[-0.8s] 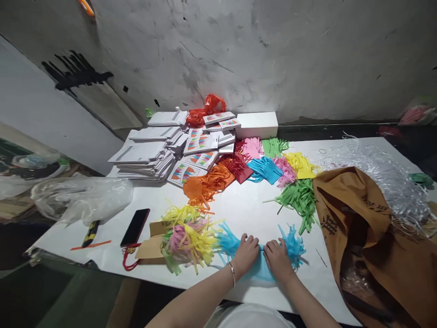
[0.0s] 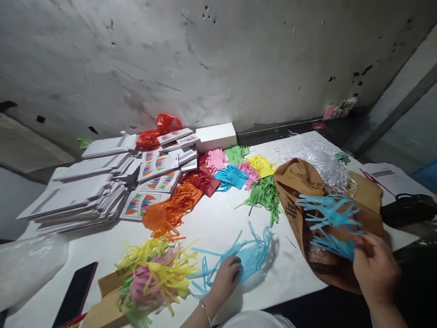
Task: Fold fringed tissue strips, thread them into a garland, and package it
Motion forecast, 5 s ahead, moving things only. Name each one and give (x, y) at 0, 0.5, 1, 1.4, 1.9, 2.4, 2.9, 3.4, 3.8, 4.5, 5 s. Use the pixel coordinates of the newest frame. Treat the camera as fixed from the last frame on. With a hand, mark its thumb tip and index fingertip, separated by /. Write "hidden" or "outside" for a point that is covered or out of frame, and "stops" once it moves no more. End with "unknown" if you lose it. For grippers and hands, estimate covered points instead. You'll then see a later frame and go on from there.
light blue fringed tissue tassel: (335, 223) (285, 292) (296, 294) (298, 299) (301, 302) (308, 301) (301, 278) (272, 286) (260, 294) (257, 290) (260, 288)
light blue fringed tissue tassel: (244, 260) (237, 251) stops
left hand: (238, 269)/(245, 265) (311, 278)/(306, 290) (330, 288)/(318, 291) (326, 283)/(320, 285) (323, 263)/(323, 269) (318, 245)/(320, 247) (312, 259)/(309, 265) (267, 272)/(266, 286) (251, 279)/(254, 292) (249, 277)/(250, 281) (246, 284)/(251, 288)
right hand: (348, 239)/(348, 232) (319, 293)/(304, 280) (330, 292)/(322, 284) (326, 290)/(321, 275) (337, 294)/(329, 307) (344, 294)/(335, 303) (317, 269)/(314, 281) (273, 281)/(275, 297) (256, 287)/(259, 303) (257, 284)/(257, 295) (253, 288)/(248, 284)

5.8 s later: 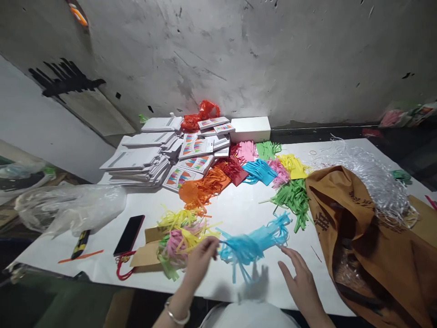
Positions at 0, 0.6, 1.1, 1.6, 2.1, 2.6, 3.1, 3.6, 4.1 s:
light blue fringed tissue tassel: (240, 252) (184, 214) stops
light blue fringed tissue tassel: (265, 238) (255, 240) (258, 250) (257, 250) (259, 251) (265, 250) (261, 248) stops
left hand: (218, 242)/(217, 246) (248, 244)/(246, 232) (250, 269)/(258, 257) (249, 256)/(246, 245) (256, 271)/(261, 264) (254, 251)/(255, 256) (253, 250)/(253, 255) (251, 241)/(250, 244) (250, 242)/(249, 244)
right hand: (281, 264)/(278, 253) (264, 250)/(257, 242) (269, 262)/(261, 263) (271, 266)/(264, 264) (271, 263)/(266, 264) (292, 248)/(294, 254) (268, 253)/(267, 253) (274, 242)/(275, 249) (268, 248)/(264, 245)

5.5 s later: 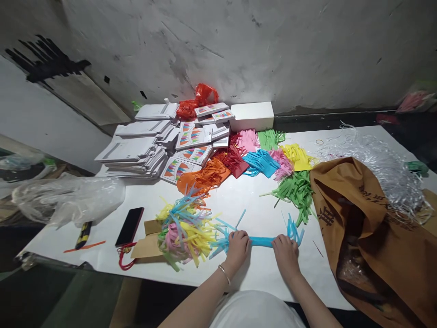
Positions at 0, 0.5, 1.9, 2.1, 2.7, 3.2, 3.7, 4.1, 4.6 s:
light blue fringed tissue tassel: (262, 241) (258, 241) (256, 241) (257, 241) (257, 240) (260, 240) (258, 240) (273, 258) (314, 276)
left hand: (249, 239)/(251, 243) (250, 236)/(249, 239) (248, 238)/(249, 241) (251, 241)/(253, 243) (252, 241)/(254, 243) (250, 237)/(252, 238) (255, 237)/(257, 242) (278, 258)/(273, 261) (320, 276)/(314, 278)
right hand: (274, 239)/(274, 243) (268, 241)/(265, 241) (264, 242)/(261, 246) (261, 242)/(259, 246) (263, 240)/(261, 241) (272, 237)/(270, 239) (264, 237)/(261, 241) (280, 256)/(274, 255) (321, 280)/(312, 269)

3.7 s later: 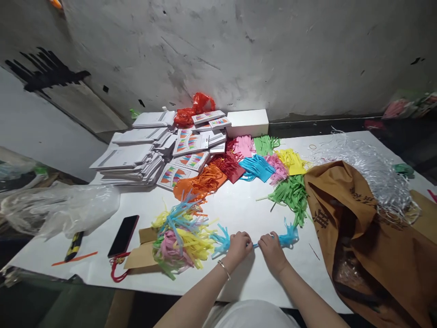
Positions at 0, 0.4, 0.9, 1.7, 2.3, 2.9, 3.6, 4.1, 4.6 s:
light blue fringed tissue tassel: (256, 245) (268, 262) (300, 275) (339, 311) (343, 309) (304, 289) (278, 285) stops
left hand: (253, 242)/(255, 247) (275, 262)/(270, 265) (316, 278)/(310, 281) (340, 261)/(339, 260) (358, 263)/(350, 267) (304, 266)/(303, 274) (272, 276)/(274, 276) (273, 271)/(272, 281) (275, 273)/(276, 279)
right hand: (262, 242)/(259, 246) (277, 260)/(271, 259) (317, 283)/(308, 271) (375, 314)/(356, 315) (375, 308)/(356, 309) (308, 280)/(305, 296) (277, 279)/(282, 296) stops

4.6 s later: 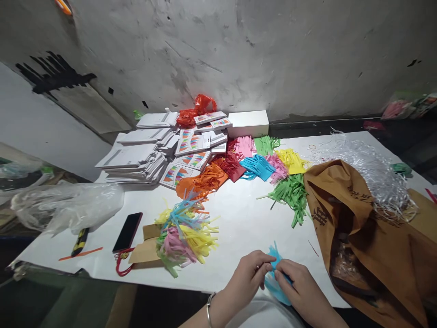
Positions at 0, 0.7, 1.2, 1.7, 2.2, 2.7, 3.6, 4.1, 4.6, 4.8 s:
light blue fringed tissue tassel: (275, 276) (273, 277) (274, 280) (267, 275) (256, 277) (200, 243) (176, 209) stops
left hand: (273, 265)/(274, 271) (273, 265)/(269, 267) (274, 267)/(270, 270) (267, 267)/(270, 272) (248, 264)/(250, 266) (172, 234)/(176, 237) (233, 177)/(233, 181) stops
right hand: (276, 269)/(280, 286) (272, 267)/(274, 282) (272, 270)/(272, 285) (269, 268)/(263, 270) (257, 267)/(257, 274) (228, 215)/(227, 213) (239, 178)/(238, 178) (234, 179)/(234, 181) stops

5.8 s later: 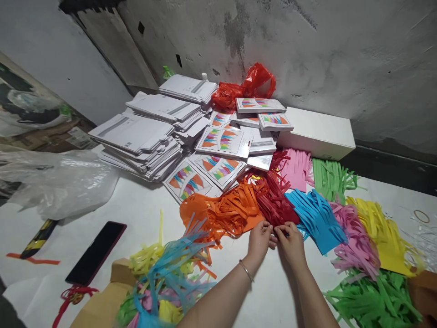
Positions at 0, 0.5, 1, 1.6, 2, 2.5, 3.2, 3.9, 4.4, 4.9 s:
stack of dark red fringed tissue: (275, 202) (275, 201) (275, 201) (275, 202) (275, 201) (275, 203) (276, 203) (279, 207) (283, 207) hidden
dark red fringed tissue sheet: hidden hidden hidden hidden hidden hidden hidden (290, 226) (295, 233) (397, 310)
left hand: (274, 224)/(271, 227) (274, 225)/(271, 228) (274, 225)/(271, 228) (274, 225)/(272, 228) (273, 226)/(271, 229) (274, 226)/(272, 229) (275, 226)/(273, 230) (273, 227)/(273, 232) (283, 232)/(289, 232) unknown
right hand: (277, 226)/(275, 231) (276, 227)/(275, 230) (277, 227)/(275, 230) (276, 228)/(275, 230) (276, 226)/(275, 230) (275, 227)/(274, 225) (282, 224)/(279, 227) (303, 234)/(300, 233) (308, 232)/(302, 226) outside

